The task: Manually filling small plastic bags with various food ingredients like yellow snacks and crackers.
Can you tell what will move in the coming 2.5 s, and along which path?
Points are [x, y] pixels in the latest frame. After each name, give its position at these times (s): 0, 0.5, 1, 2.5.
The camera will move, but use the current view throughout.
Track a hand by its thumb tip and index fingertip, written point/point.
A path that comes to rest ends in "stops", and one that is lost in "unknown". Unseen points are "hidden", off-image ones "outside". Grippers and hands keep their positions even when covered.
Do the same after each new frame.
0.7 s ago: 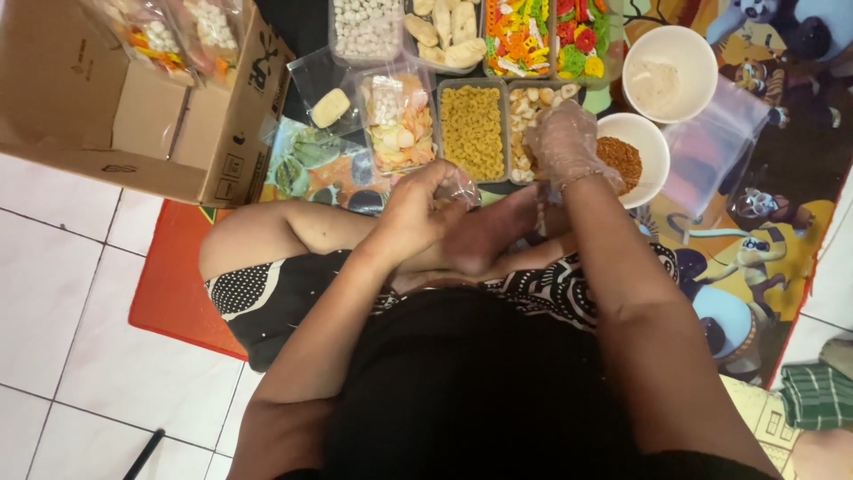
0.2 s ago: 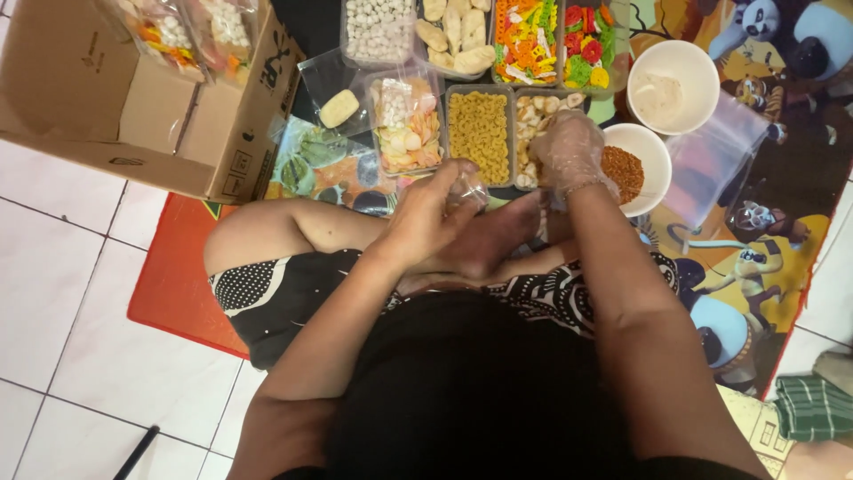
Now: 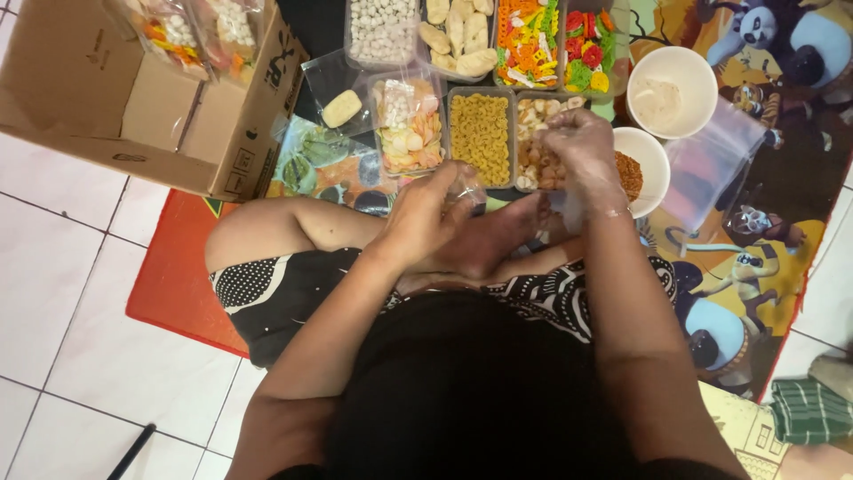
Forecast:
small clear plastic bag: [465, 195] [472, 198] [473, 201] [472, 218]
small round pale snack piece: hidden [490, 182] [491, 185] [477, 207]
left hand: [474, 209]/[471, 177] [477, 215]/[471, 184] [474, 214]/[469, 191] [480, 230]/[472, 200]
right hand: [542, 136]/[551, 125] [483, 197]/[495, 173] [486, 201]/[499, 177] [473, 220]/[475, 200]

